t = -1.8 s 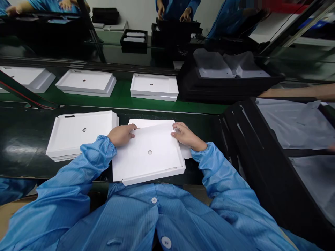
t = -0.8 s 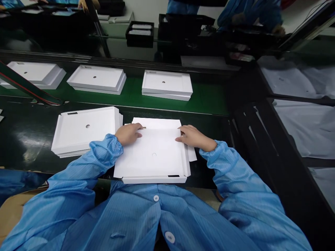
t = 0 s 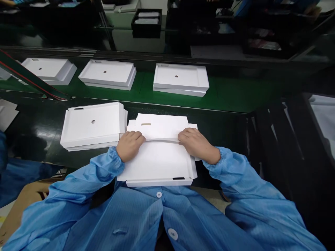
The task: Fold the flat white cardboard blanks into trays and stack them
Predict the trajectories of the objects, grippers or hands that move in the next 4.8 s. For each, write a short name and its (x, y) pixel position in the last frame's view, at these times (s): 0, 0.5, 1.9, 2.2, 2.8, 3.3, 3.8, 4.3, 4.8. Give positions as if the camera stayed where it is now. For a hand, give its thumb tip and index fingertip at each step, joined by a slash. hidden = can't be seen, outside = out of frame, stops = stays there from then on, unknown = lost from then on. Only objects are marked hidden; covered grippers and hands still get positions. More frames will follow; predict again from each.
left hand: (140, 141)/(143, 140) (148, 157)/(146, 147) (153, 145)/(155, 143) (153, 144)/(155, 143) (150, 140)/(154, 137) (152, 139)/(154, 138) (156, 140)/(157, 131) (156, 140)/(158, 134) (156, 141)/(158, 136)
right hand: (182, 141)/(179, 142) (169, 160)/(172, 143) (168, 147)/(168, 143) (171, 144)/(170, 145) (169, 137)/(169, 137) (168, 138)/(166, 136) (167, 140)/(164, 132) (168, 138)/(164, 134) (170, 140)/(165, 135)

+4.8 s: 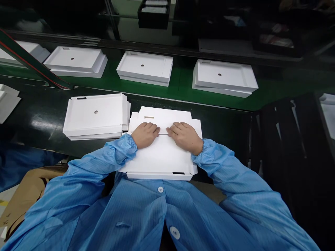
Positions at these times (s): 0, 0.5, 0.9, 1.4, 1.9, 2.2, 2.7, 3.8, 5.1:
left hand: (157, 134)/(159, 129) (158, 135)/(156, 135) (158, 134)/(156, 134) (157, 134)/(157, 132) (149, 135)/(151, 132) (142, 135)/(148, 132) (143, 141)/(147, 135) (143, 138)/(145, 133) (144, 133)/(144, 132)
right hand: (171, 134)/(166, 129) (171, 135)/(167, 132) (180, 135)/(176, 132) (179, 135)/(179, 136) (177, 142)/(177, 134) (168, 136)/(168, 134) (155, 147)/(154, 134) (167, 137)/(164, 132) (169, 132)/(169, 131)

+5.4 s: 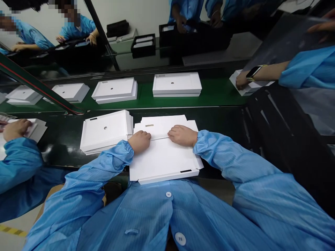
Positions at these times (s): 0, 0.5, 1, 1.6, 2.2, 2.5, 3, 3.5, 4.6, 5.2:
white cardboard tray blank: (164, 156) (157, 156) (157, 156) (158, 157) (159, 159) (159, 158) (161, 157) (161, 157) (165, 155) (174, 155)
left hand: (149, 139)/(148, 140) (157, 139)/(158, 138) (160, 139)/(165, 135) (165, 140)/(171, 138) (170, 141)/(171, 139) (171, 140)/(171, 139) (170, 138)/(170, 137) (165, 141)/(164, 140) (151, 139)/(151, 139) (150, 141)/(150, 139)
right hand: (170, 135)/(172, 136) (175, 138)/(178, 138) (179, 137)/(180, 138) (180, 139)/(178, 137) (179, 140)/(179, 141) (181, 139)/(182, 141) (180, 138)/(184, 138) (180, 137)/(183, 140) (179, 137)/(182, 140) (162, 139)/(165, 141)

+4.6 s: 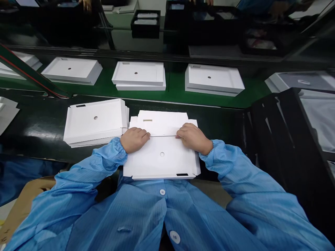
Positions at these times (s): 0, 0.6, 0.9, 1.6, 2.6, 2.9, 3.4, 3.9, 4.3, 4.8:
white cardboard tray blank: (162, 154) (171, 155) (169, 156) (166, 160) (168, 141) (168, 138) (160, 146) (159, 146) (159, 150) (160, 157)
left hand: (148, 136)/(147, 136) (146, 138)/(146, 136) (142, 137)/(144, 137) (144, 136)/(145, 139) (154, 110)/(152, 100) (150, 114)/(149, 100) (146, 120)/(149, 109) (145, 122)/(144, 115) (141, 125)/(147, 122) (153, 140)/(151, 130)
right hand: (178, 135)/(180, 139) (160, 136)/(163, 138) (160, 138)/(162, 140) (149, 138)/(152, 140) (184, 118)/(180, 109) (182, 115)/(179, 111) (174, 122)/(176, 118) (173, 121)/(172, 118) (172, 126)/(171, 124) (167, 139)/(171, 134)

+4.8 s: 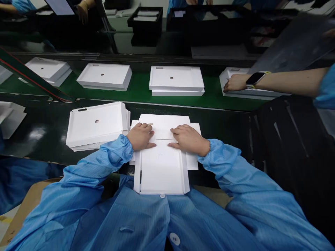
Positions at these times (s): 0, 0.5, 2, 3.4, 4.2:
white cardboard tray blank: (161, 162) (161, 162) (161, 157) (119, 118) (148, 179)
left hand: (154, 145)/(153, 134) (156, 142)/(155, 133) (157, 130)/(157, 126) (82, 126)/(86, 124) (128, 196)/(142, 169)
right hand: (168, 144)/(173, 138) (163, 142)/(164, 132) (162, 130)/(164, 127) (175, 139)/(166, 125) (179, 134)/(182, 121)

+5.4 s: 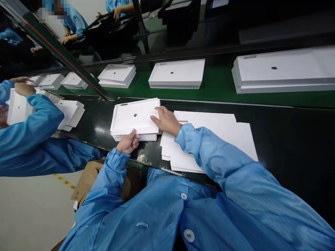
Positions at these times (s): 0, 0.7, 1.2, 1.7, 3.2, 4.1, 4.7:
white cardboard tray blank: (205, 139) (205, 139) (205, 139) (207, 137) (208, 145) (211, 162) (210, 166)
right hand: (152, 117)/(155, 109) (153, 119)/(153, 118) (161, 113)/(163, 111) (200, 122)/(202, 112) (217, 129)/(215, 121) (211, 159)/(212, 140) (216, 148)/(217, 145)

